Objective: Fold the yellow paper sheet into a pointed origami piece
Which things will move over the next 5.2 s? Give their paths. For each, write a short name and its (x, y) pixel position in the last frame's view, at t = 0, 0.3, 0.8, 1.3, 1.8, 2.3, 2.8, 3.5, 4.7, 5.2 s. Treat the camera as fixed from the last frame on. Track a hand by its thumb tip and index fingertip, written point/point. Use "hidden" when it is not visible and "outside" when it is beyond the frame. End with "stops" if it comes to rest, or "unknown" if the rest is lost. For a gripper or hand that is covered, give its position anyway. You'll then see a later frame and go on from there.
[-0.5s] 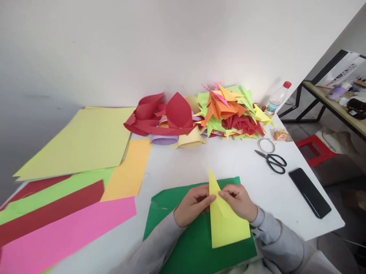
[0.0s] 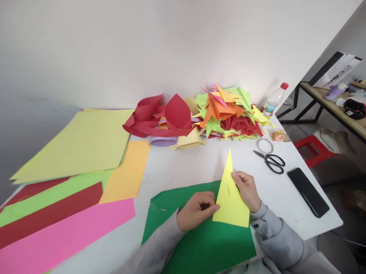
folded pointed yellow paper: (231, 198) (233, 193) (214, 187) (216, 186) (213, 194) (215, 211) (219, 212) (226, 203) (226, 217) (229, 218)
left hand: (222, 205)/(210, 219) (220, 204)/(211, 211) (199, 177)/(190, 188) (201, 177)/(193, 186) (196, 176)/(195, 188) (212, 197)/(212, 195) (213, 192)/(214, 190) (217, 185)/(220, 176) (219, 187)/(217, 194) (216, 186)/(216, 197)
right hand: (232, 173)/(231, 184) (237, 170)/(235, 181) (230, 173)/(232, 183) (233, 172)/(234, 178) (230, 174)/(229, 178) (209, 192)/(215, 196) (217, 197)/(223, 198) (223, 192)/(225, 190) (221, 194)/(225, 196) (221, 191)/(224, 196)

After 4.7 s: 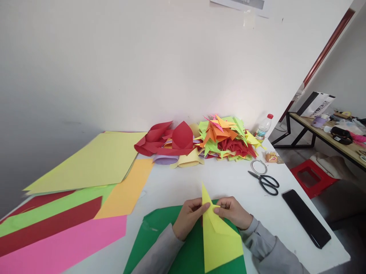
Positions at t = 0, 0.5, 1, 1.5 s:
left hand: (212, 204)/(210, 213) (210, 202)/(209, 217) (208, 203)/(200, 218) (208, 203)/(200, 218)

